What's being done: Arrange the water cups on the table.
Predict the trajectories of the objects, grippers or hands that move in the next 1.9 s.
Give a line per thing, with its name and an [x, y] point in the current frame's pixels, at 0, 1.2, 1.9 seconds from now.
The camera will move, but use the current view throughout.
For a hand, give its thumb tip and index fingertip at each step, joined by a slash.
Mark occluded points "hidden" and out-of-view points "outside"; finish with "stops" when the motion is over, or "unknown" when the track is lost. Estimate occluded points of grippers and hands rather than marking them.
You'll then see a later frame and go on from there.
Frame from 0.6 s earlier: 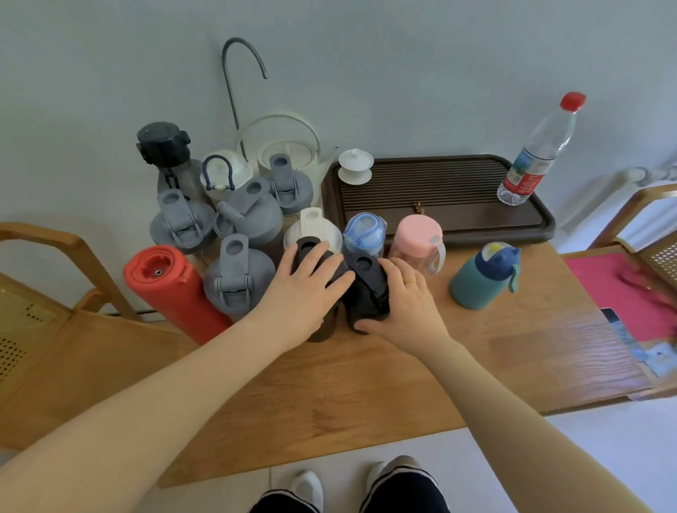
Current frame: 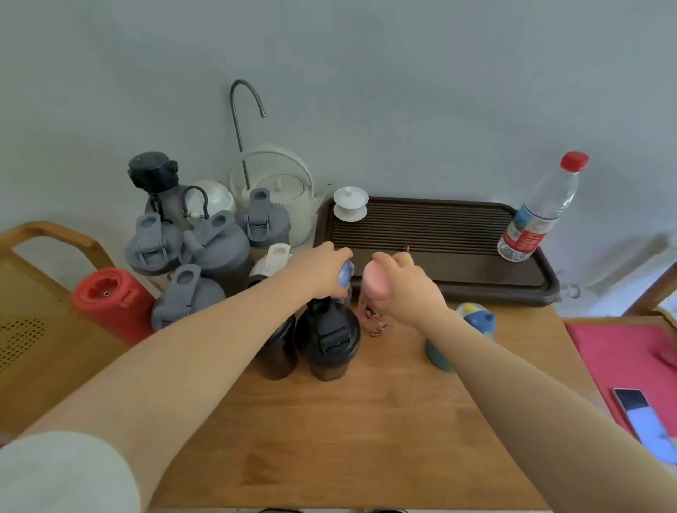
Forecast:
short black shaker bottle: [328, 338] [342, 349] [325, 317]
clear cup with pink lid: [376, 296] [389, 297] [384, 295]
teal bottle with blue lid: [461, 335] [394, 366] [380, 368]
left hand: [347, 294]/[346, 260] [367, 356]/[373, 296] [385, 384]/[377, 324]
right hand: [372, 299]/[375, 254] [391, 367]/[385, 320] [393, 300]/[374, 252]

